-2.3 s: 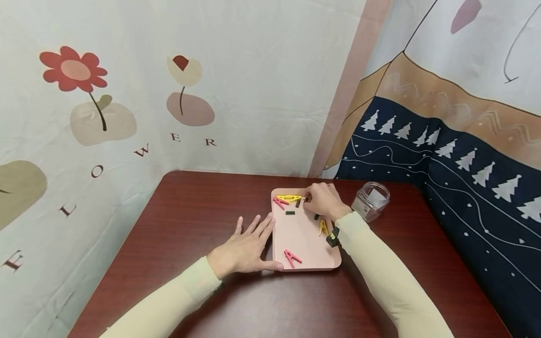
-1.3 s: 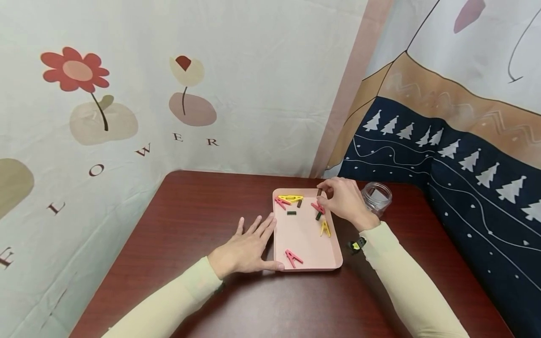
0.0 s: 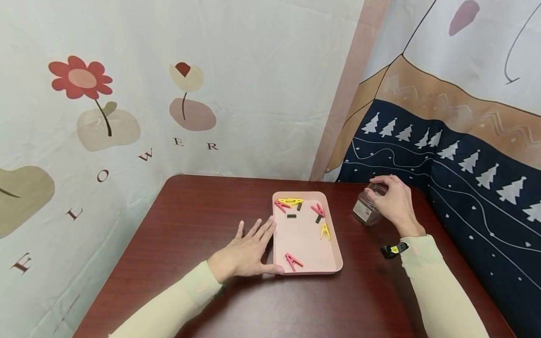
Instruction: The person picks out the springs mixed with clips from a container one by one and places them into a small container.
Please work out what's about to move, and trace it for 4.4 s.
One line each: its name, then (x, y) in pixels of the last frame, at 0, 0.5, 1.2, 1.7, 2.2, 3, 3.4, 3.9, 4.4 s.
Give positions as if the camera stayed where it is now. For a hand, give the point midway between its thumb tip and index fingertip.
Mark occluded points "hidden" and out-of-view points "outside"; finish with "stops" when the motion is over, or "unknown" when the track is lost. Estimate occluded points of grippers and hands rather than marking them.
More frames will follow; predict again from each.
right hand: (363, 185) (366, 189) (367, 188) (367, 188) (366, 187) (355, 187) (346, 189) (330, 190) (311, 195)

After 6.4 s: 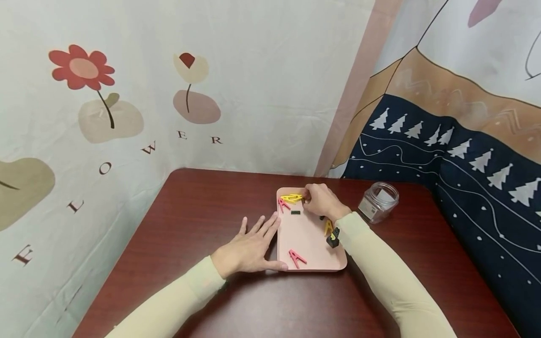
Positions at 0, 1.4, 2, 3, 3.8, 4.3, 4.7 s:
small dark green spring: (303, 201) (309, 201) (322, 197) (360, 185) hidden hidden hidden
right hand: (297, 202) (300, 203) (314, 200) (354, 187) (371, 184) stops

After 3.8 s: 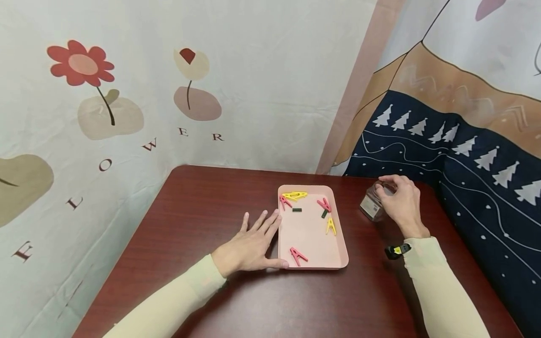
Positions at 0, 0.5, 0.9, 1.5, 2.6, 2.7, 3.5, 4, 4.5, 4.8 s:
right hand: (374, 182) (373, 182) (374, 182) (372, 185) (315, 198) (311, 199) (290, 211) (289, 214) stops

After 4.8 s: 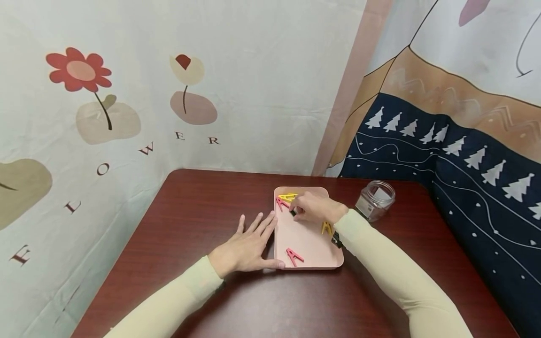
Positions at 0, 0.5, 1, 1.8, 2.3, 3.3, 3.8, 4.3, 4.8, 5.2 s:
small dark green spring: (293, 212) (295, 212) (303, 209) (327, 196) (348, 186) (378, 185) (378, 186) hidden hidden hidden
right hand: (284, 218) (287, 217) (294, 214) (319, 199) (341, 188) (372, 186) stops

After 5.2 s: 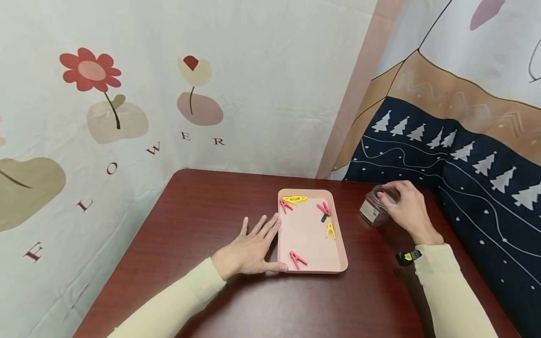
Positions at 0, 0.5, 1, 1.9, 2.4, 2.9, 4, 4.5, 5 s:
right hand: (375, 191) (375, 192) (368, 191) (352, 196) (343, 201) (331, 205) (317, 222) stops

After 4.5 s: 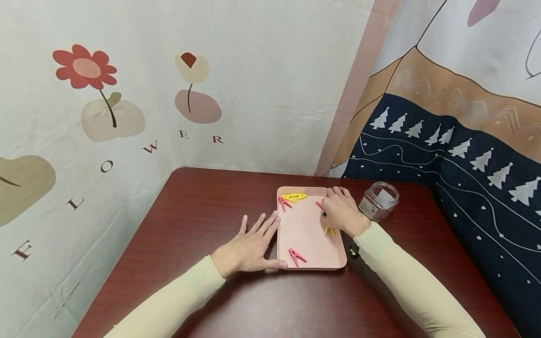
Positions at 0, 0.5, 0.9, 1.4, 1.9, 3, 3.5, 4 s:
small dark green spring: (324, 214) hidden hidden hidden (325, 214) (342, 201) (366, 190) (384, 189)
right hand: (317, 217) (315, 220) (314, 221) (314, 221) (313, 218) (335, 203) (359, 191) (377, 190)

